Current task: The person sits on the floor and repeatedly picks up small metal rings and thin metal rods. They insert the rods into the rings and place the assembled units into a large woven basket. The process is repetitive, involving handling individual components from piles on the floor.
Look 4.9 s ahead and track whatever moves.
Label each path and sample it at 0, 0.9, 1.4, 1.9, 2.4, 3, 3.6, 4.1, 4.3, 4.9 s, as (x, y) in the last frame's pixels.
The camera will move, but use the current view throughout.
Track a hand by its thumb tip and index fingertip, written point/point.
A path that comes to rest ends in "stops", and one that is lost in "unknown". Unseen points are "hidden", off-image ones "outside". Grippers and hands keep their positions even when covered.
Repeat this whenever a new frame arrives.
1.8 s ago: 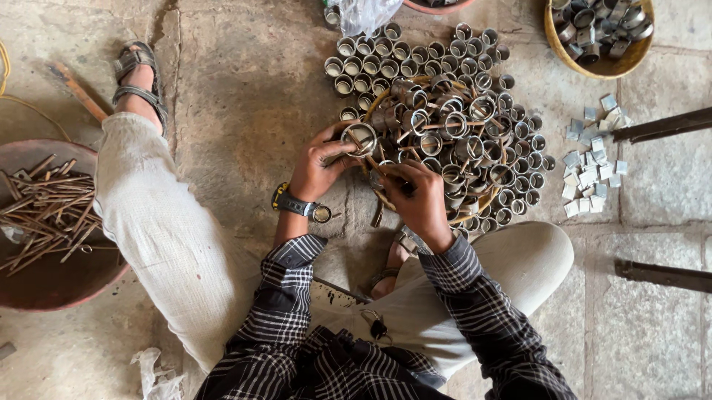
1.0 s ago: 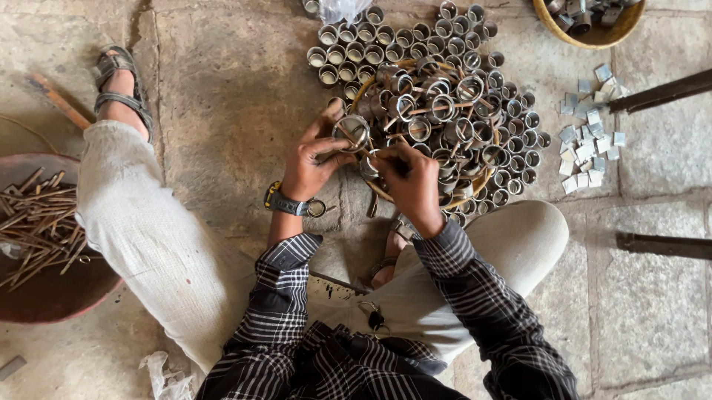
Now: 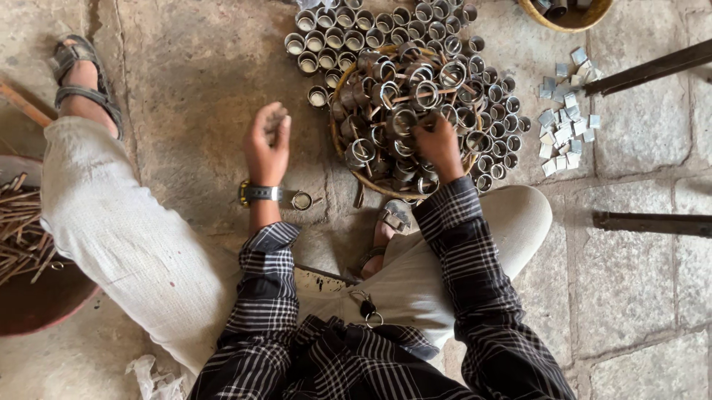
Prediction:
metal ring with rod: (363, 150) (365, 141) (350, 120) (360, 121) stops
metal ring: (301, 200) (301, 200) (301, 200) (301, 200) (301, 200) (304, 182) (293, 188) (239, 187) (243, 182) (352, 162)
flat brown stick: (359, 194) (359, 194) (359, 194) (359, 194) (359, 194) (359, 194) (352, 212) (345, 229) (342, 236) (476, 286)
left hand: (288, 119)/(281, 107) (360, 148)/(352, 133) (348, 134)/(341, 109) (359, 135)/(348, 112) (283, 152)/(278, 146) (313, 195)/(307, 178) (310, 188)/(308, 169) (290, 163)/(275, 148) (287, 158)/(272, 143) (309, 153)/(297, 132)
right hand: (417, 130)/(421, 126) (374, 146)/(383, 142) (355, 140)/(357, 119) (371, 157)/(367, 158) (336, 222)/(338, 222) (329, 205)/(332, 200) (332, 192)/(338, 192) (346, 231)/(354, 229) (370, 257)/(365, 252) (476, 271)/(472, 271)

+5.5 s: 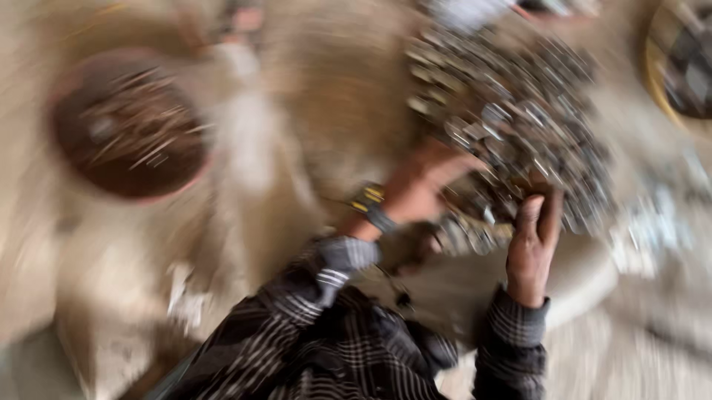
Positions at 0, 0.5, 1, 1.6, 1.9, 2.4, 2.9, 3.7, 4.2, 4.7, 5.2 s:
metal ring: (403, 149) (396, 163) (402, 160) (400, 156) (400, 159) (387, 161) (384, 162) (406, 149) (446, 165) (470, 191) (444, 178)
bunch of thin metal rods: (152, 121) (152, 121) (152, 121) (139, 110) (135, 115) (131, 112) (130, 106) (66, 112) (74, 49) (363, 158) (368, 181)
left hand: (441, 188)/(480, 165) (219, 134)/(216, 117) (166, 134)/(165, 127) (159, 102)/(145, 125) (153, 96)/(142, 126) (160, 99)/(133, 124) (157, 104)/(148, 117) (105, 119)/(109, 118) (144, 20)/(124, 6) (369, 172)/(364, 168) (377, 146)/(361, 130)
right hand: (531, 203)/(527, 188) (410, 157)/(404, 141) (414, 156)/(412, 148) (412, 153)/(410, 145) (411, 158)/(409, 150) (398, 159)/(395, 153) (397, 163)/(393, 155) (418, 145)/(413, 135) (457, 159)/(456, 140) (474, 187)/(471, 171) (452, 174)/(445, 164)

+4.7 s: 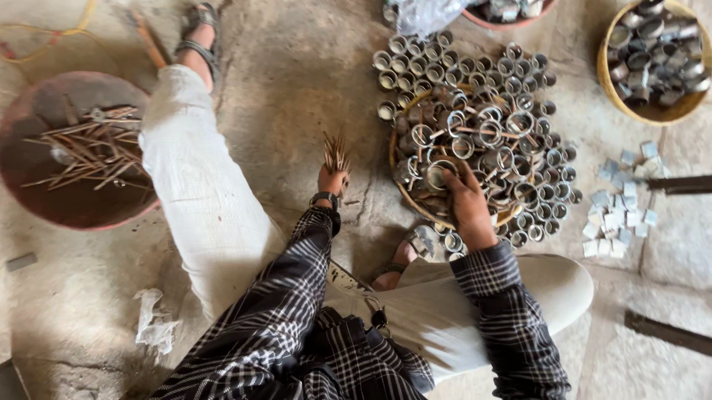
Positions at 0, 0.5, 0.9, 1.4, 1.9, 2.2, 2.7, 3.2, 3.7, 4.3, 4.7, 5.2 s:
metal ring: (442, 174) (415, 166) (374, 95) (325, 50) (334, 63) (345, 82) (368, 100) (372, 107) (383, 127) (390, 132) (437, 132) (425, 143)
bunch of thin metal rods: (335, 156) (341, 172) stops
thin metal rod: hidden hidden hidden hidden hidden (389, 135) (387, 155) (389, 157) (387, 150) (390, 126) (438, 127) (426, 143)
left hand: (345, 170)/(340, 165) (349, 142)/(331, 127) (368, 103)/(385, 87) (334, 65)/(315, 59) (338, 74)/(331, 47) (339, 77)/(344, 83) (371, 125)/(358, 108) (377, 128)/(366, 114) (382, 149)/(376, 131) (384, 152)/(384, 141) (429, 148)/(435, 114) (419, 160)/(417, 150)
right hand: (446, 171)/(442, 155) (424, 161)/(416, 151) (386, 90)/(374, 78) (336, 165)/(337, 163) (313, 194)/(320, 195) (390, 158)/(386, 152) (394, 172)/(386, 170) (395, 167)/(385, 168) (394, 163)/(389, 152) (408, 152)/(409, 147) (454, 139)/(452, 138) (441, 148)/(442, 151)

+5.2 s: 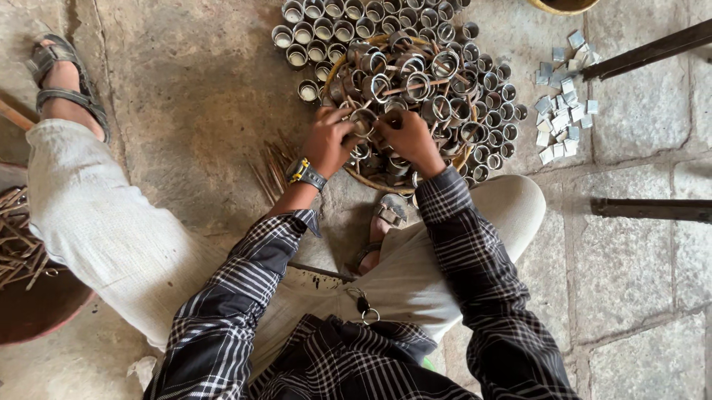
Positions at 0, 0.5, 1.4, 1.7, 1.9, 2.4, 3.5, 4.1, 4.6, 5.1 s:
metal ring: (362, 122) (371, 129) (378, 128) stops
metal ring: (308, 90) (308, 90) (308, 90) (308, 90) (308, 90) (280, 82) (290, 105) (324, 122) (332, 124) (406, 103)
thin metal rod: (363, 122) (378, 143) hidden hidden hidden hidden hidden hidden hidden hidden
thin metal rod: hidden hidden hidden hidden hidden hidden (329, 139) (339, 141) (340, 132) (403, 95)
left hand: (362, 141)/(356, 131) (373, 143)/(369, 132) (252, 174)/(253, 176) (298, 134)/(292, 122) (308, 99)/(304, 87) (280, 87)/(275, 86) (302, 120)/(293, 110) (328, 139)/(323, 128) (335, 143)/(330, 136) (393, 121)/(408, 89)
right hand: (379, 124)/(381, 125) (411, 99)/(413, 96) (319, 204)/(321, 204) (322, 194)/(320, 183) (314, 188)/(314, 185) (320, 167)/(327, 161) (349, 161)/(343, 148) (352, 155)/(347, 142) (350, 141)/(356, 138) (419, 105)/(418, 103)

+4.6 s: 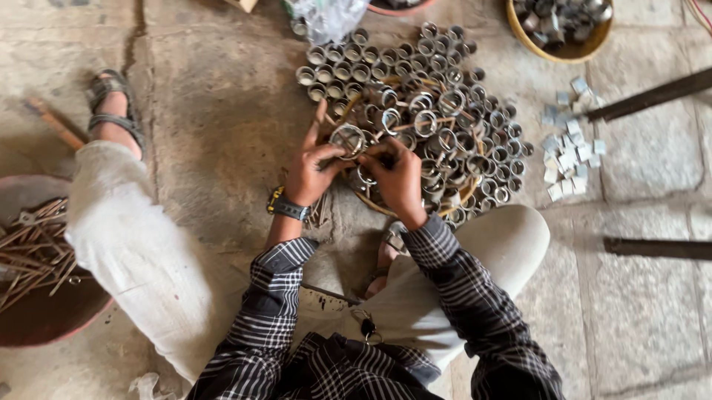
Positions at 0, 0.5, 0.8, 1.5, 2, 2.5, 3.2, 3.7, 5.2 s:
metal ring: (347, 141) (415, 124) (415, 137) (410, 141) stops
metal ring: (316, 92) (316, 92) (316, 92) (316, 92) (317, 88) (298, 104) (276, 129) (289, 136) (312, 126)
thin metal rod: (354, 150) (411, 118) (411, 132) hidden hidden hidden hidden hidden hidden
thin metal rod: hidden hidden hidden hidden hidden hidden (326, 174) (366, 176) (357, 142)
left hand: (349, 161)/(345, 154) (402, 142)/(416, 112) (365, 134)/(362, 102) (318, 147)/(310, 135) (311, 112)/(316, 97) (303, 112)/(298, 105) (283, 137)/(267, 113) (301, 143)/(283, 118) (330, 140)/(315, 135)
right hand: (362, 157)/(368, 156) (427, 128)/(426, 126) (428, 141)/(431, 138) (422, 135)/(432, 135) (331, 235)/(331, 231) (327, 195)/(336, 193) (314, 185)/(325, 176) (376, 149)/(369, 142) (380, 155)/(394, 150)

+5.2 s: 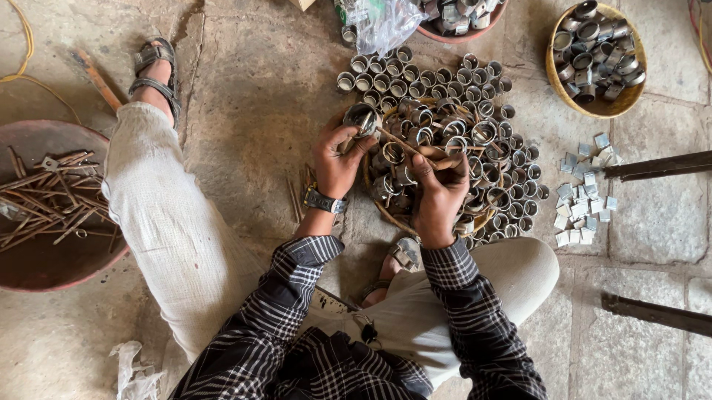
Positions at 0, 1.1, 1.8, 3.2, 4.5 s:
metal ring: (362, 121) (385, 139) (416, 154) (472, 161) hidden
thin metal rod: (402, 143) (396, 153) (417, 156) hidden hidden
clear plastic bag: (384, 24) (384, 24) hidden hidden (366, 44)
left hand: (372, 138)/(359, 131) (398, 163)/(391, 152) (406, 175)/(414, 165) (347, 136)/(336, 114) (351, 72)/(334, 44)
right hand: (421, 159)/(436, 156) (401, 162)/(412, 165) (434, 165)/(431, 157) (460, 170)/(474, 172) (456, 166)/(460, 153)

